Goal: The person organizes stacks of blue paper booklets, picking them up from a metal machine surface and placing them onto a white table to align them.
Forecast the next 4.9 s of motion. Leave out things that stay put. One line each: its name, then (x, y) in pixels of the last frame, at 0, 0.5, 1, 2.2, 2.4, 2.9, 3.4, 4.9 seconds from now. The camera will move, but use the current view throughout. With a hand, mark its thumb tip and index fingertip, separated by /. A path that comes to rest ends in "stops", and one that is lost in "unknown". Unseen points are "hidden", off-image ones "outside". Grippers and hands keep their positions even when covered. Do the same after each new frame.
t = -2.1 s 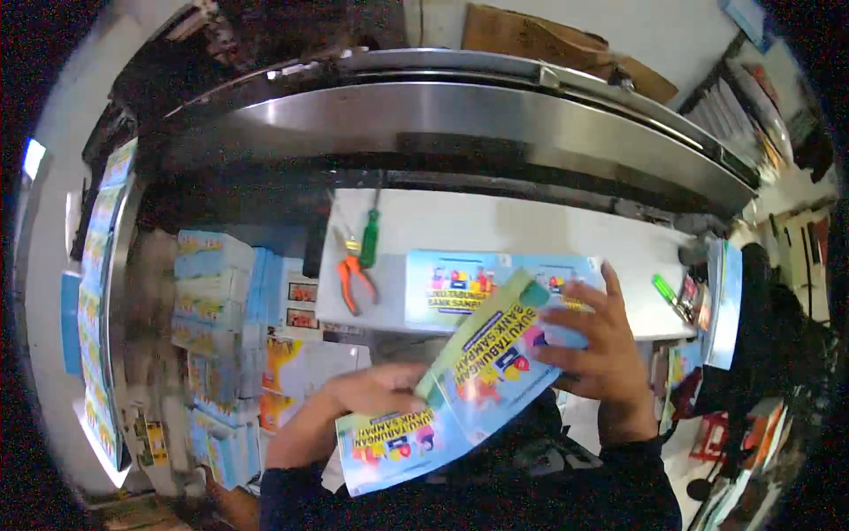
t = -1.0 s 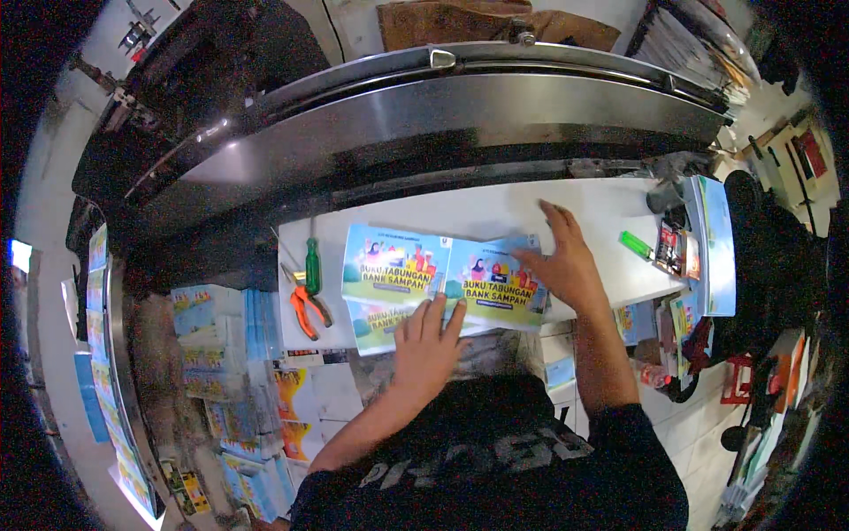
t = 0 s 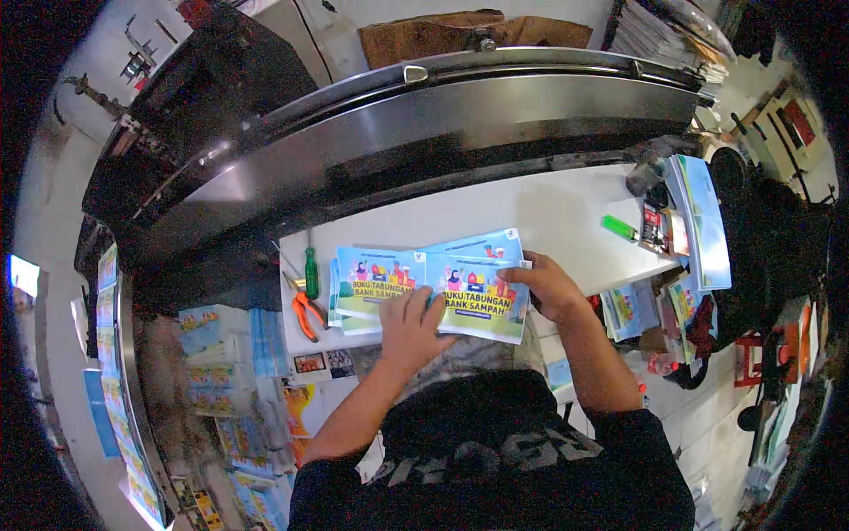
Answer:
stack of blue booklets: (428, 285) (424, 296) (353, 268) (445, 268) (444, 265) (424, 279) (418, 282) (414, 281)
left hand: (455, 336)/(440, 297) (438, 327)/(436, 301) (360, 298)/(354, 257) (392, 309)/(346, 265) (393, 302)/(369, 278) (381, 308)/(352, 290) (381, 316)/(354, 294) (382, 305)/(351, 282)
right hand: (501, 274)/(501, 260) (501, 276)/(486, 267) (461, 320)/(461, 249) (529, 285)/(547, 230) (528, 275)/(546, 227) (522, 280)/(543, 236) (525, 286)/(551, 244) (517, 277)/(544, 232)

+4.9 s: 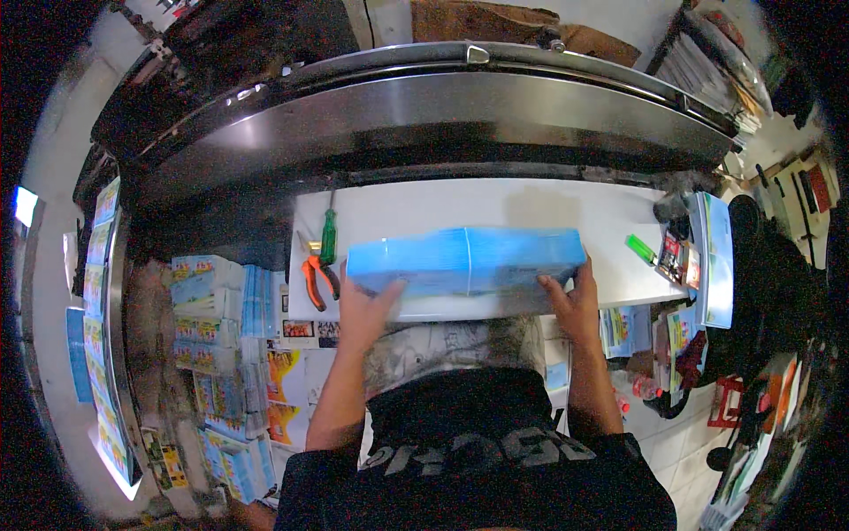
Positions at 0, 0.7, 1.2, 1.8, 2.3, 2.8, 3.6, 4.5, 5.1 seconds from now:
stack of blue booklets: (467, 263) (484, 268) stops
blue illustrated booklet: hidden (476, 291) (396, 241) (374, 272) (374, 300) (400, 248) (372, 7) (377, 79) (244, 116)
left hand: (402, 283)/(372, 253) (468, 329)/(484, 304) (407, 308)/(393, 251) (341, 297)/(384, 256) (330, 287)/(349, 293) (410, 315)/(398, 281) (328, 300)/(332, 289) (288, 322)/(290, 316) (296, 283)/(286, 275)
right hand: (543, 278)/(574, 239) (576, 273)/(598, 245) (451, 335)/(477, 266) (459, 348)/(455, 299) (468, 380)/(457, 320) (457, 354)/(459, 262) (452, 43)/(407, 21) (374, 79)/(382, 44) (581, 185)/(590, 156)

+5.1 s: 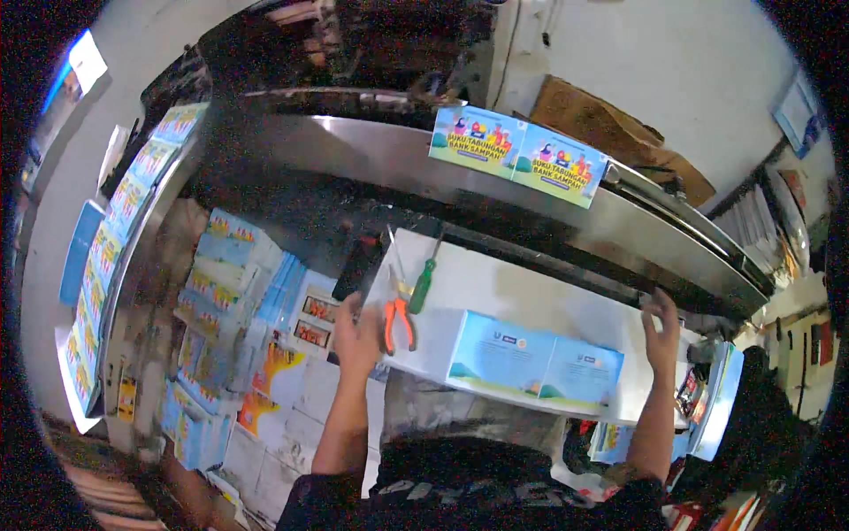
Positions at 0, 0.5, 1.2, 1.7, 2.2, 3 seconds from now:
blue illustrated booklet: (517, 155) (517, 155) (517, 155) (517, 155) (366, 123) (333, 237)
left hand: (366, 310)/(355, 297) (370, 308)/(364, 297) (374, 311)/(371, 297) (373, 296)/(370, 288) (341, 126)/(343, 131) (293, 232)/(299, 209)
right hand: (645, 316)/(660, 293) (648, 350)/(654, 335) (649, 350)/(654, 338) (646, 352)/(653, 341) (639, 352)/(648, 340) (620, 335)/(645, 313)

